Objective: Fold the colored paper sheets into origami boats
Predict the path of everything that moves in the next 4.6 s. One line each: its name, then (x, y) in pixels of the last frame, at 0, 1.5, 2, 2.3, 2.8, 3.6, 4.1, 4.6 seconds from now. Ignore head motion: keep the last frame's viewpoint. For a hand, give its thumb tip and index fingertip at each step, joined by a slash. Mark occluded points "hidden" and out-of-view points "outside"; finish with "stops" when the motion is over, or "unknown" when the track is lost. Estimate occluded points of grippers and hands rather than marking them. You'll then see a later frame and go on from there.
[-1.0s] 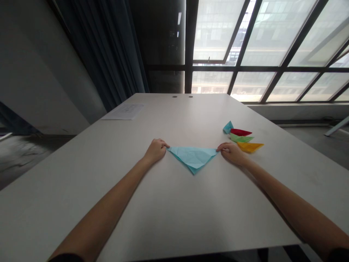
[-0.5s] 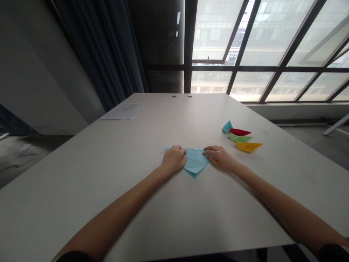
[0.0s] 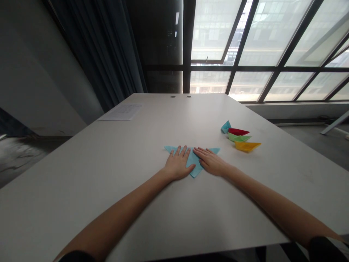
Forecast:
light blue paper sheet: (193, 159) (193, 160) (196, 154) (195, 151) (194, 154) (194, 154) (195, 162) (196, 162)
left hand: (196, 165)/(190, 149) (181, 160)/(172, 143) (183, 154)/(177, 141) (177, 156)/(177, 141) (173, 152)/(174, 146) (170, 151)/(172, 150) (167, 150)/(172, 151) (185, 162)/(188, 153)
right hand: (200, 160)/(193, 150) (208, 156)/(203, 153) (212, 147)/(211, 137) (214, 147)/(216, 136) (216, 153)/(217, 153) (218, 151)/(216, 150) (220, 151)/(216, 152) (209, 157)/(205, 150)

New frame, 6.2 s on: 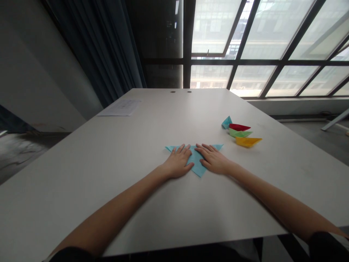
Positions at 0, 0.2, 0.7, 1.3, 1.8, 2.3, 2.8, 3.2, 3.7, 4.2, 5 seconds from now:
light blue paper sheet: (196, 158) (196, 158) (196, 159) (196, 158) (197, 157) (196, 159) (198, 156) (198, 148) (195, 150) (195, 150) (195, 155)
left hand: (193, 165)/(193, 154) (193, 165)/(193, 149) (195, 170)/(192, 149) (189, 166)/(174, 144) (182, 168)/(175, 144) (182, 164)/(180, 149) (180, 155)/(177, 147) (182, 145)/(180, 141) (181, 141)/(181, 138) (184, 145)/(183, 139) (187, 156)/(189, 152)
right hand: (201, 161)/(195, 149) (201, 161)/(195, 148) (200, 174)/(196, 147) (205, 162)/(207, 144) (213, 161)/(208, 142) (213, 161)/(207, 151) (214, 142)/(217, 149) (219, 137)/(217, 140) (212, 145)/(209, 139) (211, 145)/(208, 141) (205, 154)/(205, 154)

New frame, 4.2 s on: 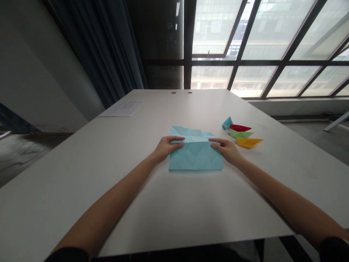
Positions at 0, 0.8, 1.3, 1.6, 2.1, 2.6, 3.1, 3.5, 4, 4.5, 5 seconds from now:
light blue paper sheet: (196, 150) (195, 155) (195, 157) (195, 159) (196, 159) (197, 161) (196, 153) (197, 162) (199, 149) (197, 145) (197, 151)
left hand: (184, 145)/(184, 139) (188, 156)/(190, 152) (189, 155)/(189, 155) (191, 154)/(191, 153) (192, 153)/(194, 153) (191, 152)/(192, 152) (185, 143)/(185, 144) (188, 149)/(189, 148) (182, 137)/(184, 135) (184, 142)/(184, 135) (184, 143)/(183, 141)
right hand: (212, 145)/(208, 141) (206, 154)/(206, 154) (201, 155)/(200, 156) (203, 154)/(200, 153) (203, 155)/(201, 154) (204, 153)/(202, 152) (217, 145)/(213, 131) (215, 147)/(217, 142) (220, 136)/(224, 135) (213, 143)/(211, 136) (213, 142)/(212, 140)

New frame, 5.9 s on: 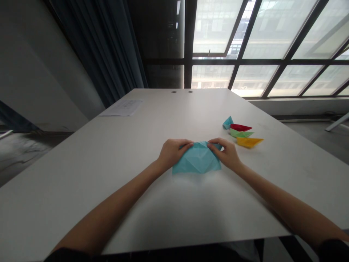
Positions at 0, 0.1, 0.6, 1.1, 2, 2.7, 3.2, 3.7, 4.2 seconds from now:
light blue paper sheet: (198, 157) (198, 155) (194, 139) (197, 148) (196, 146) (199, 146) (198, 145) (197, 149) (195, 156)
left hand: (193, 144)/(195, 144) (192, 144)/(193, 144) (181, 136)/(182, 138) (190, 146)/(190, 136) (189, 146)/(191, 135) (192, 148)/(191, 134) (185, 137)/(186, 132) (187, 145)/(187, 137) (187, 148)/(186, 145)
right hand: (209, 145)/(208, 144) (211, 144)/(209, 140) (211, 142)/(219, 139) (206, 149)/(211, 140) (210, 146)/(208, 144) (208, 147)/(206, 142) (215, 141)/(213, 137) (212, 145)/(209, 138) (206, 151)/(204, 149)

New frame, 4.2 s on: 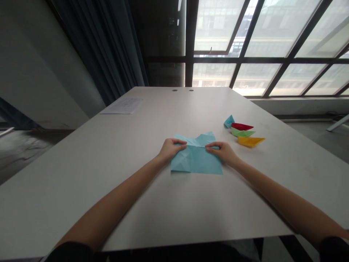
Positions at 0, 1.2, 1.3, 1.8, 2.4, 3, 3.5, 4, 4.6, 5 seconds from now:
light blue paper sheet: (196, 155) (196, 159) (197, 158) (196, 159) (197, 159) (198, 162) (204, 156) (204, 156) (204, 158) (198, 155)
left hand: (188, 147)/(187, 143) (191, 150)/(193, 147) (192, 150)/(194, 145) (192, 151)/(196, 148) (193, 149)/(197, 146) (196, 153)/(202, 150) (197, 151)/(199, 149) (203, 158)/(202, 152) (201, 153)/(193, 160) (197, 148)/(195, 152)
right hand: (207, 150)/(206, 147) (207, 150)/(204, 147) (207, 149)/(205, 147) (207, 149)/(205, 147) (205, 152)/(203, 151) (205, 155)/(203, 154) (214, 149)/(211, 146) (212, 149)/(211, 148) (209, 147)/(209, 147) (207, 159)/(202, 161)

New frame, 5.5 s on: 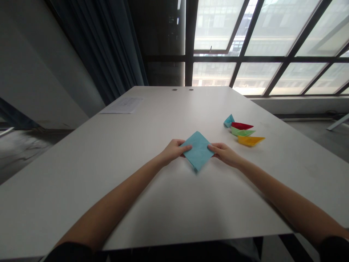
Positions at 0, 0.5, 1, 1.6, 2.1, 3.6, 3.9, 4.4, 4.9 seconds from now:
light blue paper sheet: (197, 151) (197, 146) (200, 140) (201, 152) (201, 161) (198, 157) stops
left hand: (194, 147)/(193, 148) (185, 145)/(189, 141) (195, 149)/(194, 140) (197, 149)/(196, 143) (200, 149)/(199, 147) (194, 159)/(194, 147) (198, 166)/(193, 146) (202, 171)/(196, 145) (203, 167)/(194, 144)
right hand: (208, 146)/(205, 153) (210, 148)/(205, 139) (210, 144)/(210, 145) (205, 151)/(204, 144) (205, 149)/(203, 147) (208, 150)/(204, 148) (207, 151)/(203, 150) (202, 157)/(199, 156) (203, 158)/(202, 157)

